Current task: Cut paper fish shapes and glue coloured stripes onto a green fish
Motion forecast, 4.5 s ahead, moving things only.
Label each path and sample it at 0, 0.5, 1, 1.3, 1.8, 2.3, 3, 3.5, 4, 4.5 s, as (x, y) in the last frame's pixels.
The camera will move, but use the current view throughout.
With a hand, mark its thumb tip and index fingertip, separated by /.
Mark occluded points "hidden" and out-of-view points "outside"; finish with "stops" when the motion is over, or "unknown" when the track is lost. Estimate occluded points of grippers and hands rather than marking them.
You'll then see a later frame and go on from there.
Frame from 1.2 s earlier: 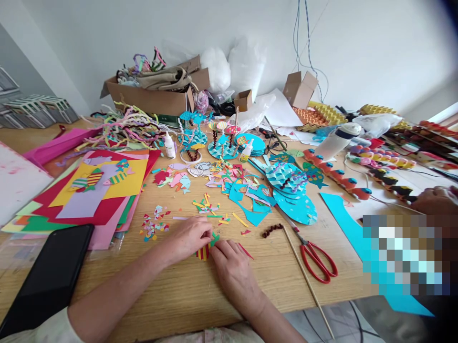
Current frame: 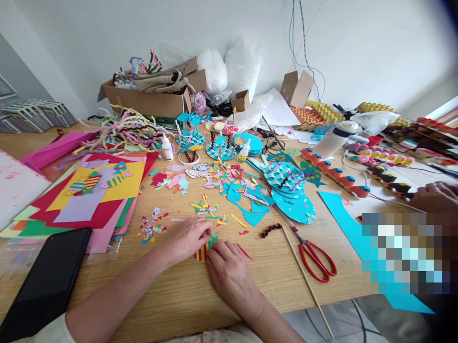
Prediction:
thin wooden stick: (307, 281) (307, 281) (307, 275) (322, 279) (290, 231) (223, 225) (219, 207) (219, 207) (219, 207) (237, 228)
left hand: (205, 237)/(210, 239) (204, 227)/(208, 234) (195, 244)/(208, 250) (193, 249)/(209, 249) (195, 260)/(211, 255) (201, 261)/(210, 255) (199, 263)/(208, 256) (197, 262)/(208, 255) (196, 262)/(208, 255) (194, 247)/(206, 245)
right hand: (209, 256)/(207, 260) (261, 254)/(258, 260) (308, 267)/(307, 277) (324, 278)/(321, 286) (265, 243)/(259, 245) (216, 237)/(212, 243) (214, 224)/(211, 227) (213, 224)/(211, 227) (212, 224)/(211, 227) (224, 239)/(218, 244)

